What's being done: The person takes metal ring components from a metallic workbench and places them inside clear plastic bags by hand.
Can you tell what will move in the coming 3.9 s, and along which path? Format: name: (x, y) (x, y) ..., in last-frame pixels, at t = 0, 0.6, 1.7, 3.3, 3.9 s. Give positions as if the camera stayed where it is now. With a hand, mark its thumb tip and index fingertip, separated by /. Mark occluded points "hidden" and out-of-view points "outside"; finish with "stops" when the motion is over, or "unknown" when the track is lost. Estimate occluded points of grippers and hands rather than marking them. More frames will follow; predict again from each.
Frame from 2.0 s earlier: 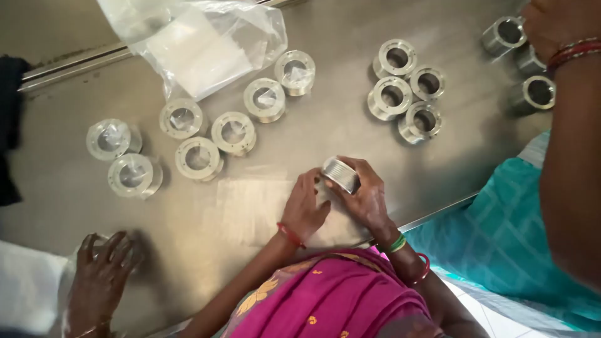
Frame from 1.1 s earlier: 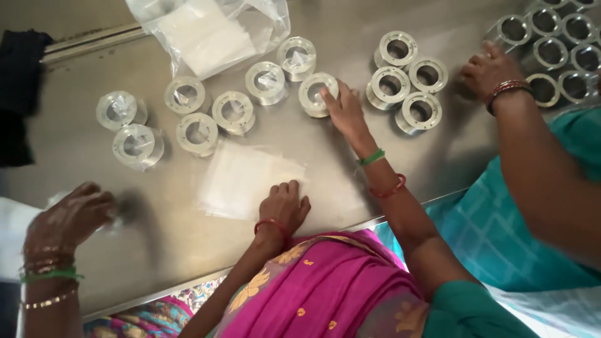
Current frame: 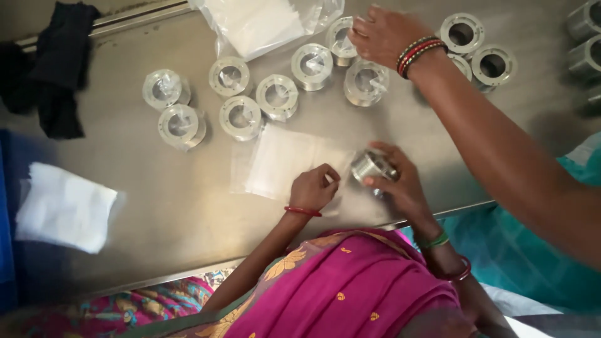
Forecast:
metal ring: (373, 169) (324, 165) (323, 165) (326, 113) (326, 113)
metal ring: (454, 71) (454, 71) hidden hidden (435, 64)
clear plastic bag: (329, 178) (316, 186) (342, 176) (329, 113) (329, 113)
left hand: (337, 184)/(334, 181) (313, 165)/(307, 162) (320, 179)/(313, 157) (319, 188)/(310, 180) (312, 185)/(310, 179)
right hand: (362, 182)/(374, 143) (333, 182)/(349, 149) (332, 181)/(333, 177) outside (407, 72)/(440, 49)

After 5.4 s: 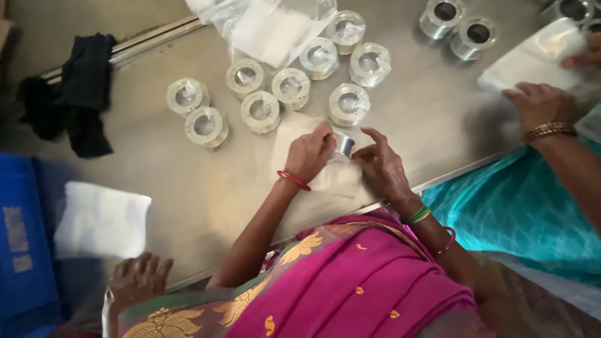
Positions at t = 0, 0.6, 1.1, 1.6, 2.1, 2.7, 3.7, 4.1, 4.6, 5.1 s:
metal ring: (342, 144) (364, 148) (357, 147) (374, 141) (393, 94) (382, 95) stops
metal ring: (473, 38) (473, 38) (473, 38) (473, 38) (473, 38) (480, 33) (377, 159) (340, 185) (334, 184) (334, 171)
clear plastic bag: (338, 171) (374, 151) (366, 157) (373, 142) (393, 98) (388, 98) (388, 98) (388, 98) hidden hidden
clear plastic bag: hidden hidden hidden hidden hidden (301, 154) (309, 171) (312, 182) (310, 182) (326, 181)
left hand: (333, 136)/(327, 134) (362, 163)/(361, 132) (343, 159)/(342, 138) (370, 145)/(361, 142) (351, 186)/(338, 164) (329, 183)/(323, 174) (342, 186)/(331, 184) (325, 186)/(325, 187) (328, 192)/(327, 196) (310, 169)/(309, 169)
right hand: (357, 160)/(367, 127) (388, 143)/(386, 136) (361, 169)/(362, 158) (360, 157)/(378, 130) (392, 90)/(405, 73) (455, 44)/(493, 16) (372, 164)/(384, 134) (340, 192)/(340, 168) (342, 194)/(340, 171) (328, 172)/(347, 155)

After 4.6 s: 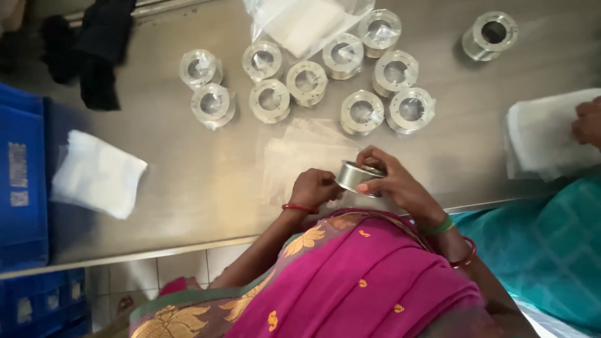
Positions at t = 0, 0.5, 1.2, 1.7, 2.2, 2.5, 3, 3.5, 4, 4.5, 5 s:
metal ring: (358, 177) (352, 166) (349, 158) (352, 144) (397, 164) (469, 108) (434, 30) (442, 25) stops
metal ring: (489, 36) (489, 36) (489, 36) (489, 36) (489, 36) (489, 36) (489, 36) (481, 43) (408, 133) (352, 135) (370, 134)
clear plastic bag: (324, 174) (341, 175) (355, 159) (355, 147) (398, 163) (470, 106) (436, 26) (430, 19) hidden hidden hidden
clear plastic bag: hidden hidden hidden hidden hidden hidden (329, 149) (326, 144) (339, 137) (353, 149) (377, 143)
left hand: (340, 187)/(338, 191) (328, 160)/(327, 161) (349, 165)/(349, 149) (359, 154)/(343, 141) (361, 182)/(358, 167) (355, 168)/(352, 156) (365, 169)/(363, 168) (356, 159)/(352, 147) (362, 154)/(351, 150) (340, 133)/(337, 137) (374, 133)/(369, 125)
right hand: (360, 190)/(360, 167) (345, 166)/(365, 152) (348, 167)/(351, 146) (373, 163)/(360, 154) (407, 154)/(405, 146) (476, 95)/(480, 98) (446, 15)/(459, 20) (457, 54)/(495, 25) (411, 137)/(421, 113) (357, 131)/(371, 120) (366, 157)/(377, 113)

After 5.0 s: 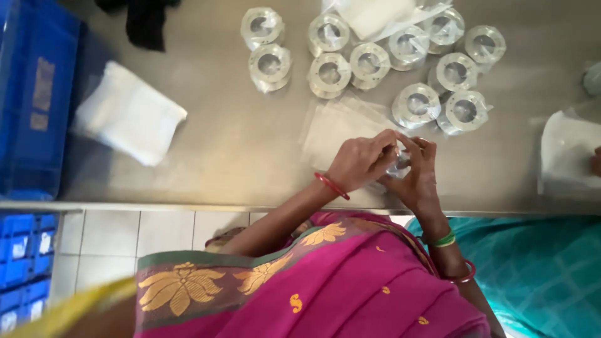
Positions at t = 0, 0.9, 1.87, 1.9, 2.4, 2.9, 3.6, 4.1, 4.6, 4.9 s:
metal ring: (463, 113) (463, 113) (463, 113) (463, 113) (482, 155) (470, 181) (284, 163) (257, 162) (236, 103) (226, 104)
metal ring: (397, 160) (458, 179) outside outside outside (600, 177) (264, 239) (215, 194) (213, 91) (208, 86)
clear plastic bag: (394, 164) (420, 176) (514, 123) (514, 122) (518, 145) hidden hidden hidden hidden hidden
left hand: (395, 154)/(392, 144) (413, 188)/(411, 158) (405, 175)/(403, 162) (406, 176)/(404, 163) (481, 174)/(530, 162) (482, 200)/(494, 156) (295, 178)/(269, 142) (277, 168)/(241, 138) (255, 111)/(240, 85) (239, 125)/(225, 90)
right hand: (377, 173)/(401, 133) (419, 200)/(426, 180) (505, 125)/(534, 112) (501, 128)/(534, 112) (489, 165)/(534, 126) (534, 172)/(525, 160) (465, 106)/(460, 104) (435, 113)/(434, 113) (480, 138)/(479, 137) (461, 137)/(458, 130)

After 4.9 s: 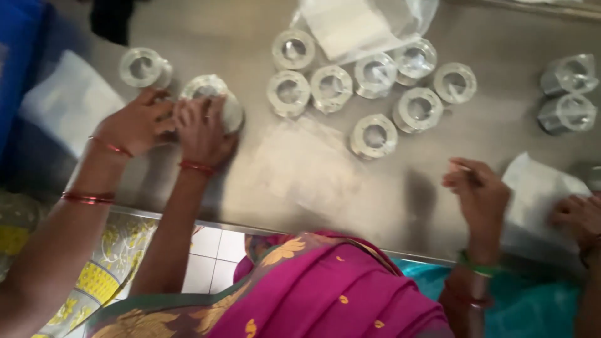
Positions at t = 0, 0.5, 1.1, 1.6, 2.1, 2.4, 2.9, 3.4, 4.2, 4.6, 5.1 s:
metal ring: (418, 110) (418, 110) (418, 110) (418, 110) (418, 110) (418, 110) (418, 110) (418, 110) (429, 129) (437, 129) (403, 80)
metal ring: (374, 136) (372, 141) (296, 90) (287, 79) (225, 52) (224, 48) (224, 48) (216, 39) (253, 38) stops
metal ring: (221, 111) (206, 90) stops
metal ring: (204, 96) (187, 75) (144, 54) (144, 54) (144, 54) (144, 54) hidden hidden hidden hidden hidden
metal ring: (293, 50) (293, 50) (293, 50) (293, 50) (293, 50) (293, 50) (281, 45) (257, 31) (300, 42) stops
metal ring: (288, 92) (288, 92) (285, 101) (285, 92) (229, 68) (230, 69) (230, 69) (224, 59) (259, 59) stops
metal ring: (331, 88) (331, 88) (325, 88) (319, 88) (320, 106) (303, 88) (282, 21) (251, 8) (298, 19) stops
metal ring: (375, 75) (375, 75) (375, 75) (375, 75) (375, 75) (375, 75) (375, 75) (375, 75) (375, 75) (410, 91) (403, 96)
left hand: (233, 132)/(221, 95) (224, 108)/(201, 68) (291, 122)/(277, 88) (304, 107)/(276, 59) (259, 85)/(230, 53) (313, 106)/(303, 94) (256, 98)/(236, 77) (240, 80)/(230, 81) (300, 90)/(292, 91) (407, 113)/(421, 69) (363, 136)/(378, 115)
right hand: (457, 168)/(455, 160) (343, 156)/(364, 122) (298, 107)/(295, 71) (324, 125)/(316, 64) (318, 138)/(319, 92) (305, 118)/(316, 76) (295, 82)/(296, 1) (267, 64)/outside (406, 152)/(434, 107) (422, 138)/(449, 110) (381, 105)/(409, 54)

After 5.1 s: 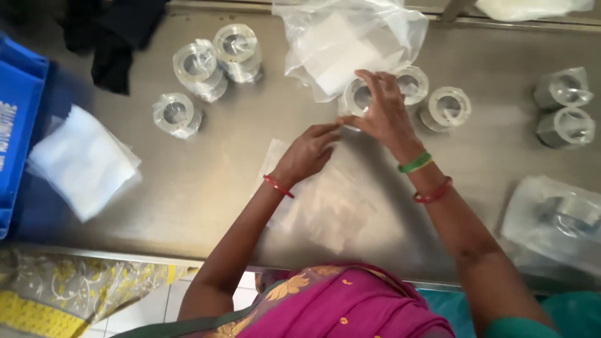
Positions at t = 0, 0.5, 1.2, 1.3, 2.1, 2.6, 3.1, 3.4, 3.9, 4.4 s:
metal ring: (361, 98) (285, 127) (207, 104) (214, 105) (233, 115) (233, 115) (233, 115) (233, 115) hidden hidden
metal ring: (446, 108) (446, 108) (446, 108) (445, 117) (404, 79) (373, 147) (297, 96) (271, 95) (281, 110) (281, 110)
metal ring: (355, 112) (304, 140) (218, 119) (224, 121) (240, 126) (240, 126) hidden hidden hidden hidden
metal ring: (409, 85) (409, 85) (409, 85) (409, 85) (397, 95) (361, 153) (291, 104) (269, 110) (284, 124) (284, 124)
left hand: (328, 151)/(340, 132) (262, 150)/(262, 143) (261, 157)/(235, 125) (262, 152)/(243, 123) (264, 170)/(263, 155) (270, 184)/(269, 173) (251, 208)/(249, 199) (256, 208)/(255, 199) (292, 195)/(294, 183) (295, 181)/(297, 168)
right hand: (342, 122)/(359, 74) (303, 158)/(306, 117) (398, 89)/(399, 87) (430, 97)/(441, 79) (388, 111)/(402, 59) (359, 167)/(376, 130) (277, 118)/(294, 77) (254, 131)/(276, 74) (569, 196)/(575, 199) (576, 223)/(582, 220)

